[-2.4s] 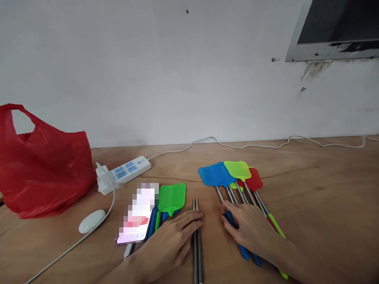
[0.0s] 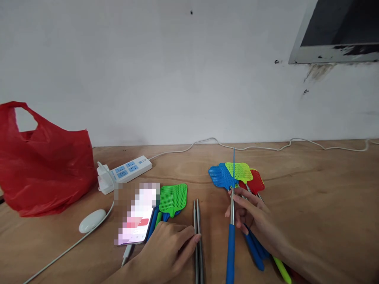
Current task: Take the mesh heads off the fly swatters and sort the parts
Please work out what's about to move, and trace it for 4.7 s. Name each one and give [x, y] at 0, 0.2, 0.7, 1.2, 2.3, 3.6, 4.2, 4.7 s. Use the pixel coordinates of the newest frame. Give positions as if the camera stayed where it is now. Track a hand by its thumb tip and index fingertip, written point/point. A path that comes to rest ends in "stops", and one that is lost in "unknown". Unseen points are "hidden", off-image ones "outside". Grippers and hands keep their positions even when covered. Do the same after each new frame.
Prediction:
blue mesh swatter head: [234, 167] [244, 170] [255, 180] [252, 191] [253, 194] [251, 195] [266, 176] [252, 196]
telescopic metal rod: [232, 208] [232, 210] [222, 215] [214, 227] [214, 221] [217, 224] [218, 218] [211, 224]
blue swatter handle grip: [231, 254] [219, 254] [205, 235] [198, 244] [193, 236] [196, 245] hidden hidden
left hand: [198, 236]/[188, 254] [199, 238]/[189, 257] [203, 240]/[202, 242] [204, 247]/[202, 247] [206, 232]/[200, 242] [210, 237]/[206, 257] [197, 245]/[193, 266] unknown
right hand: [233, 194]/[229, 195] [235, 191]/[230, 198] [234, 198]/[228, 200] [226, 211]/[224, 210] [227, 209]/[222, 210] [228, 212]/[220, 216] [244, 187]/[242, 192] [224, 217]/[214, 225]

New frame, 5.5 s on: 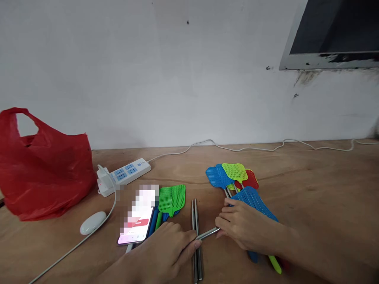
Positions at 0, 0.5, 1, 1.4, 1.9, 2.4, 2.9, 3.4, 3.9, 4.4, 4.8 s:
blue mesh swatter head: [255, 202] [255, 191] [253, 192] [249, 207] [252, 216] [252, 209] [246, 215] [240, 217] [257, 204] [265, 194] [245, 181]
telescopic metal rod: [207, 234] [203, 226] [203, 230] [200, 228] [202, 235] [204, 230] [204, 233] [204, 232] [213, 234] [217, 223] [226, 243]
blue swatter handle grip: [185, 245] [178, 244] [170, 243] [159, 245] [168, 248] [175, 243] [181, 242] [180, 241] [200, 241] [182, 247] [179, 245]
left hand: [200, 241]/[189, 259] [186, 239]/[174, 256] [178, 247]/[170, 258] [173, 244]/[162, 261] [179, 249]/[166, 265] [180, 248]/[172, 259] [189, 246]/[178, 260] [191, 244]/[180, 259] [204, 247]/[198, 257] [191, 247]/[183, 273] [190, 232]/[183, 246]
right hand: [215, 229]/[223, 232] [221, 213]/[228, 224] [225, 220]/[229, 219] [240, 192]/[234, 182] [241, 193]/[245, 196] [241, 189]/[241, 186] [238, 192]/[239, 189] [231, 204]/[228, 192] [216, 231]/[220, 236] [229, 215]/[227, 219] [233, 221]/[223, 224]

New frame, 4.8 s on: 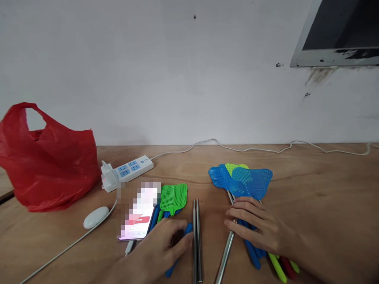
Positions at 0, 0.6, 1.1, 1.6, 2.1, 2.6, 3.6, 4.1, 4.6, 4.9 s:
blue mesh swatter head: [250, 183] [230, 188] [207, 173] [208, 188] [200, 213] [199, 225] [198, 217] [200, 228] [190, 224] [193, 233]
telescopic metal rod: [228, 246] [231, 243] [249, 231] [256, 235] [264, 250] [262, 254] [264, 255] [264, 256] [254, 236] [252, 248]
blue swatter handle grip: [179, 246] [170, 233] [167, 239] stops
left hand: [191, 232]/[184, 246] [175, 213]/[173, 206] [177, 212]/[172, 205] [183, 203]/[182, 197] [173, 214]/[192, 195] [181, 217]/[187, 213] [184, 201]/[186, 206] [184, 214]/[191, 220] [184, 200]/[182, 211] [190, 209]/[190, 208]
right hand: [237, 225]/[226, 227] [233, 224]/[221, 226] [242, 208]/[226, 205] [226, 208]/[233, 213] [227, 224]/[233, 244] [227, 233]/[230, 256] [225, 234]/[229, 254] [227, 238]/[235, 259] [231, 221]/[226, 224] [234, 238]/[215, 232]

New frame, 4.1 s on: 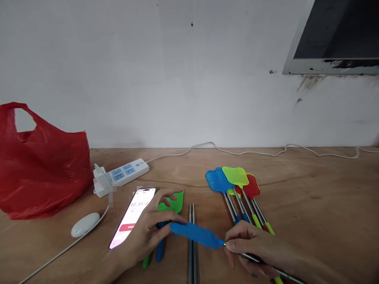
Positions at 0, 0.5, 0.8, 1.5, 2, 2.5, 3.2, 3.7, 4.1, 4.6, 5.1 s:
blue mesh swatter head: [195, 234] [185, 230] [188, 240] [176, 195] [167, 188] [169, 191] [175, 200] [176, 200] [176, 197] [180, 202] [180, 205]
telescopic metal rod: [261, 263] [251, 242] [249, 255] [251, 237] [250, 241] stops
left hand: [179, 219]/[186, 226] [179, 205]/[176, 217] [185, 215]/[186, 213] [173, 196]/[173, 194] [174, 202]/[173, 198] [186, 222]/[185, 200] [179, 217]/[186, 203] [180, 214]/[184, 208] [165, 210]/[183, 200] [166, 214]/[178, 216] [177, 230]/[185, 214]
right hand: [223, 244]/[232, 268] [227, 227]/[222, 230] [230, 245]/[211, 239] [231, 222]/[218, 204] [227, 223]/[217, 215] [227, 225]/[217, 219] [226, 225]/[217, 222] [226, 225]/[220, 224] [227, 223]/[221, 224] stops

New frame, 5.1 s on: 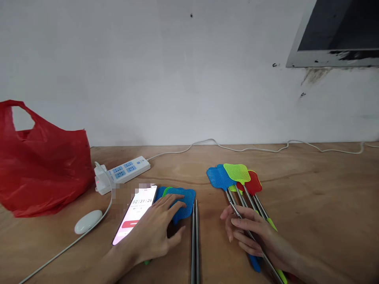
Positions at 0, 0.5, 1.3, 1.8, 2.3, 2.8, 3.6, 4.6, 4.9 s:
telescopic metal rod: [254, 239] [254, 240] [254, 240] [253, 238] [240, 235] [203, 241] [202, 241] [207, 239] [207, 239]
left hand: [179, 226]/[187, 211] [179, 211]/[186, 199] [182, 219]/[174, 232] [186, 234]/[176, 247] [188, 234]/[177, 248] [189, 230]/[181, 244] outside/[212, 244] outside/[215, 245] outside/[216, 244]
right hand: [230, 220]/[225, 222] [229, 221]/[223, 223] [229, 222]/[224, 224] [234, 200]/[230, 219] [230, 200]/[225, 196] [230, 216]/[222, 211] [235, 222]/[225, 215] [234, 213]/[230, 191] [232, 210]/[226, 194]

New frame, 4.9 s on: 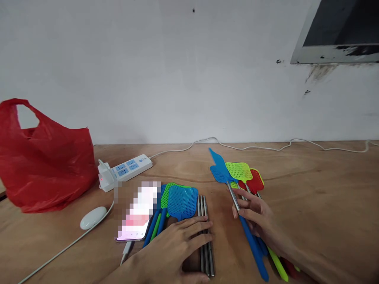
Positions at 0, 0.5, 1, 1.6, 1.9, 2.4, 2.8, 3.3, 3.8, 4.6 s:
blue fly swatter: [240, 214] [245, 217] [229, 209] [229, 212] [228, 214] [220, 207] [222, 213] [232, 227] [229, 234] [227, 225]
left hand: outside/[218, 241] [208, 261]/[215, 239] [205, 247]/[208, 230] [200, 241]/[199, 242] [199, 242]/[199, 239] [197, 230]/[196, 232] [198, 234]/[196, 236] [203, 247]/[203, 248] [209, 244]/[200, 253] [194, 243]/[188, 254]
right hand: [234, 207]/[228, 192] [241, 190]/[239, 201] [239, 199]/[228, 197] [238, 206]/[226, 206] [233, 206]/[230, 208] [250, 189]/[257, 173] [238, 207]/[225, 186] [231, 222]/[234, 222] [224, 236]/[233, 235] [235, 223]/[242, 229]

